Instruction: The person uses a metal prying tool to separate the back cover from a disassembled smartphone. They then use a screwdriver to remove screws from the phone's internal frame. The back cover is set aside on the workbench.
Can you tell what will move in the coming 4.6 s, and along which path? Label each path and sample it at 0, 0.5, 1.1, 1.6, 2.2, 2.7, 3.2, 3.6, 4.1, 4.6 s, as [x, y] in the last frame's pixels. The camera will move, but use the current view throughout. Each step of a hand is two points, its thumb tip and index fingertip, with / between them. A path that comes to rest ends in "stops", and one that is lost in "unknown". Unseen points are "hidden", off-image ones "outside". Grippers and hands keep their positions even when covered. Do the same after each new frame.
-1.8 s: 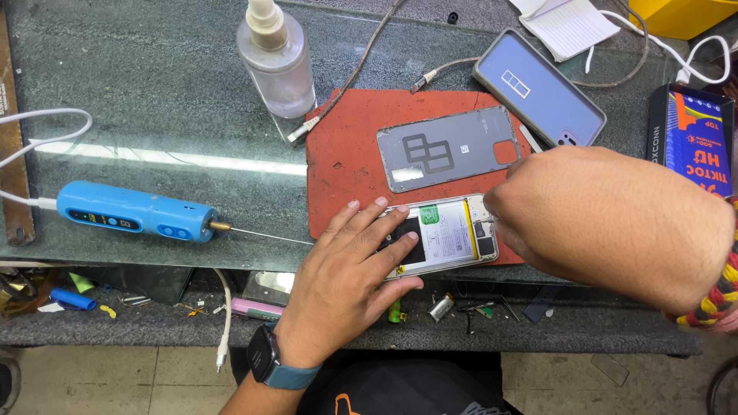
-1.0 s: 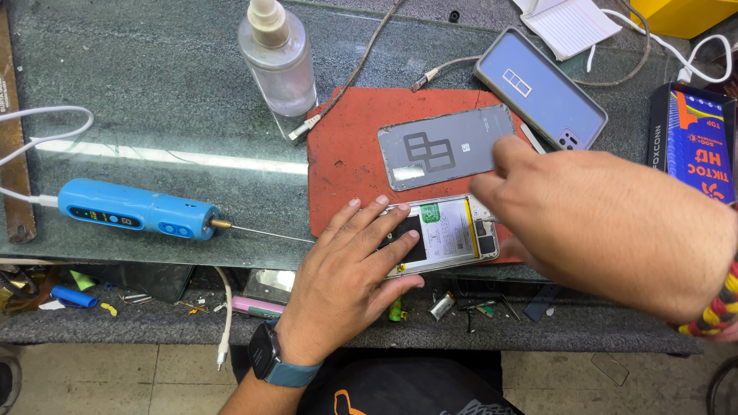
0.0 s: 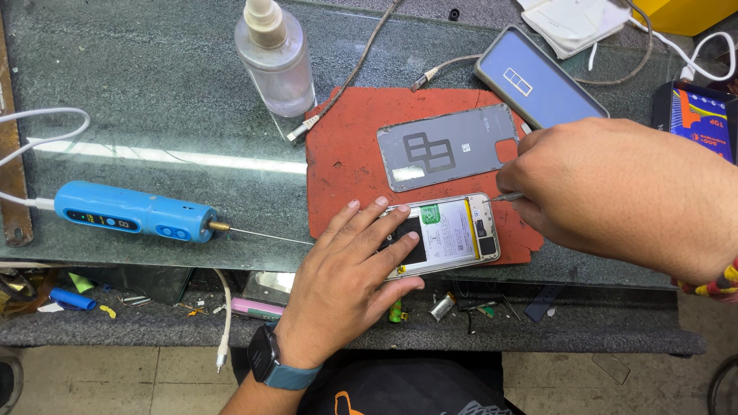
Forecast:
small metal screwdriver: [511, 197] [510, 199] [510, 201] [507, 200] [510, 210] [502, 212] [508, 211] [514, 210] [509, 217] [513, 218]
right hand: [524, 200]/[543, 195] [532, 207]/[508, 195] [536, 213]/[502, 176] [518, 193]/[545, 197] [524, 210]/[560, 214] [566, 225]/[570, 221] [539, 226]/[539, 223] [536, 217]/[517, 182] [539, 220]/[524, 200] [549, 222]/[548, 209]

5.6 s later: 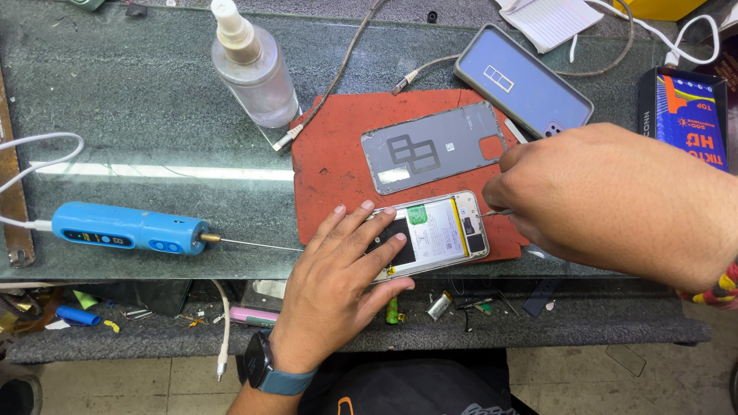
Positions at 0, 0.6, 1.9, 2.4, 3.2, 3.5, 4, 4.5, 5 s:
small metal screwdriver: [505, 212] [488, 212] [507, 218] [505, 222] [500, 223] [504, 222] [501, 224] [490, 234] [491, 233]
right hand: [526, 210]/[525, 205] [533, 214]/[531, 212] [516, 224]/[523, 202] [517, 220]/[534, 212] [529, 240]/[521, 200] [520, 242]/[522, 201] [541, 232]/[520, 195] [513, 246]/[513, 225] [509, 248]/[540, 245]

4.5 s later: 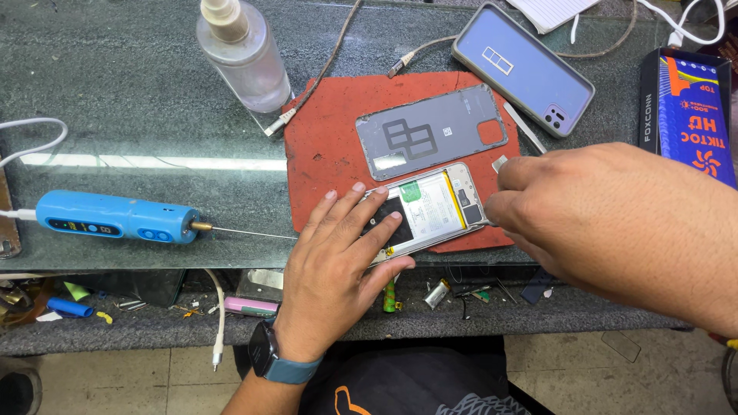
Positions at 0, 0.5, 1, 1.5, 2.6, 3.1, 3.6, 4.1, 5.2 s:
small metal screwdriver: [490, 224] [491, 222] [476, 226] [473, 226] [483, 224] [495, 222] stops
right hand: [514, 235]/[514, 214] [510, 237]/[541, 234] [517, 241]/[523, 220] [520, 237]/[521, 219] [525, 247]/[517, 217] [541, 235]/[514, 211] [510, 232]/[547, 224] [556, 238]/[555, 233] [570, 251]/[550, 234]

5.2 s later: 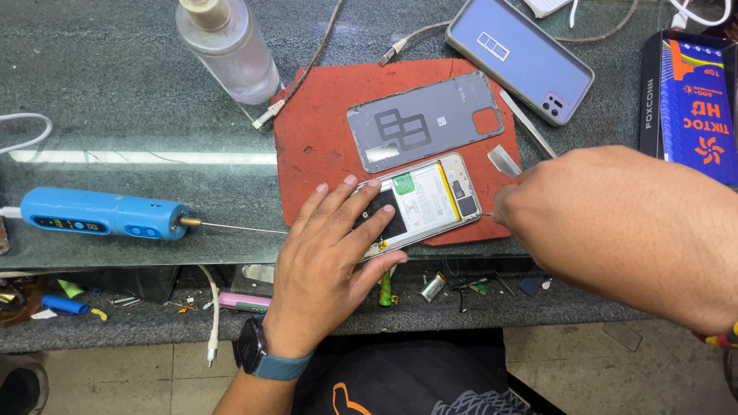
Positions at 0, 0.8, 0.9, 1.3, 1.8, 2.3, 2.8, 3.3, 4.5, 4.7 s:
opened smartphone with exposed battery: [408, 209] [410, 211] [409, 210] [408, 210] [408, 208] [410, 211] [412, 211] [395, 219] [385, 147] [391, 142]
small metal screwdriver: [489, 214] [495, 214] [494, 213] [494, 215] [496, 214] [498, 216] [499, 218] [559, 186] [441, 94] [485, 59]
left hand: [406, 263]/[389, 212] [407, 264]/[392, 213] [407, 264]/[391, 214] [407, 264]/[391, 214] [405, 269]/[388, 208] [383, 260]/[358, 186] [384, 260]/[364, 183] [386, 259]/[365, 199] [357, 180]/[384, 144] [351, 172]/[377, 136]
right hand: [570, 244]/[549, 227] [543, 228]/[549, 220] [540, 228]/[547, 218] [536, 232]/[540, 219] [529, 237]/[516, 188] [540, 241]/[514, 196] [554, 233]/[529, 202] [553, 209]/[544, 166] [457, 125]/[446, 95] [496, 84]/[486, 58]

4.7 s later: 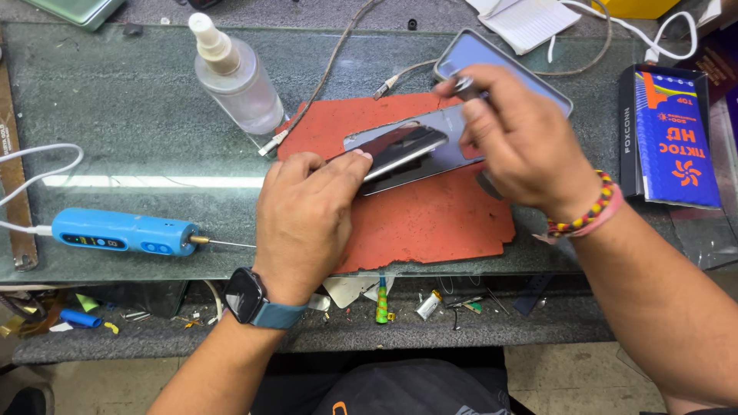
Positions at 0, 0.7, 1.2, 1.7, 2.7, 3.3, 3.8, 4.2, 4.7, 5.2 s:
opened smartphone with exposed battery: [378, 160] [309, 294] [324, 302] [344, 299] [347, 299] stops
small metal screwdriver: [459, 88] [395, 209] [387, 189] [376, 224] [418, 169] [381, 233] [422, 159] [391, 247] [397, 235] [391, 187]
left hand: [343, 187]/[365, 155] [302, 313]/[294, 283] [305, 315]/[310, 292] [324, 329]/[326, 289] [324, 328]/[324, 288] [326, 328]/[327, 284] stops
right hand: [470, 109]/[461, 87] [400, 215]/[381, 200] [392, 200]/[397, 190] [372, 233]/[367, 218] [409, 184]/[413, 173] [392, 240]/[404, 229] [420, 173]/[418, 159] [391, 253]/[388, 236] [397, 243]/[403, 218] [391, 196]/[383, 181]

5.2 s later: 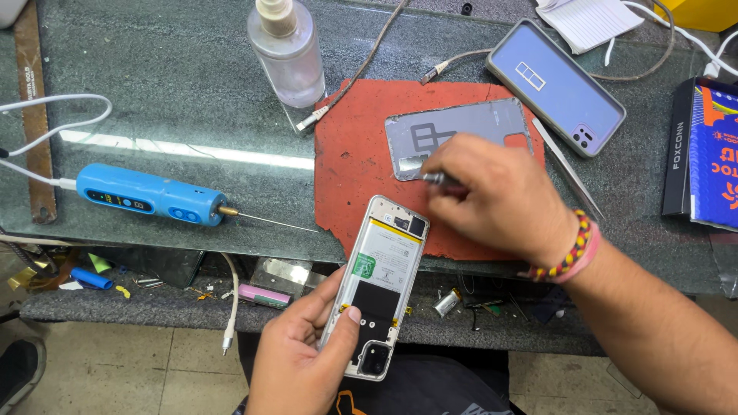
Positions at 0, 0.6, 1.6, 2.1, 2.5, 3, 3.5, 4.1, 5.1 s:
opened smartphone with exposed battery: [376, 287] [385, 289] [386, 287] [388, 293] [402, 242] [370, 102] [375, 109] [402, 74] [428, 42]
small metal screwdriver: [438, 179] [405, 220] [407, 216] [473, 140] [496, 136] [508, 153] [458, 178] [464, 158] [484, 136]
left hand: [355, 314]/[350, 267] [375, 331]/[362, 280] [375, 324]/[360, 275] [358, 309]/[365, 269] [346, 274]/[400, 180] [330, 100]/[372, 63] [345, 109]/[371, 80] [391, 80]/[388, 32] [420, 49]/[413, 4]
right hand: [436, 188]/[432, 171] [403, 228]/[408, 200] [406, 222]/[418, 194] [472, 149]/[481, 124] [478, 153]/[490, 134] [512, 163]/[500, 142] [469, 192]/[472, 176] [483, 177]/[473, 160] [489, 161]/[484, 120]

